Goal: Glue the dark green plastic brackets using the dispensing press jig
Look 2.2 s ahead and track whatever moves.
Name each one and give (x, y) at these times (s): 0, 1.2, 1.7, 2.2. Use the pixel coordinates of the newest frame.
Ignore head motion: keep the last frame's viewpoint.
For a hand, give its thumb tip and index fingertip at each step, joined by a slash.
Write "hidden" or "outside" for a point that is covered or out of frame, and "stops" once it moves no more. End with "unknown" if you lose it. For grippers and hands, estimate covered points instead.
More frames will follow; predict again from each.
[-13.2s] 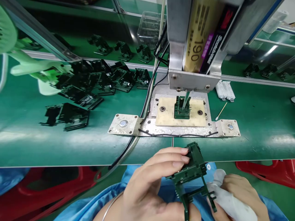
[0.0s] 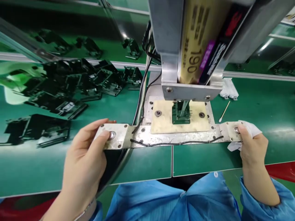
left hand: (110, 129)/(109, 120) (139, 126)/(125, 104) (179, 123)/(176, 99) (196, 123)/(184, 105)
right hand: (239, 126)/(239, 124) (236, 127)/(239, 127) (234, 128)/(236, 128) (234, 127)/(235, 128)

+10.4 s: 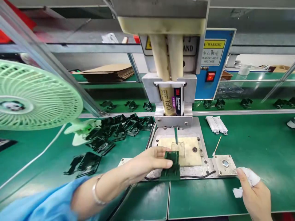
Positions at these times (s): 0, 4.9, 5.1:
white wiping cloth: (248, 180) (250, 175) (249, 175)
dark green plastic bracket: (171, 165) (179, 148) (179, 148)
left hand: (173, 164)/(174, 153) (99, 165)/(97, 163) (151, 155)/(147, 139)
right hand: (237, 169)/(235, 173) (246, 166)/(247, 169) (244, 167)/(245, 174)

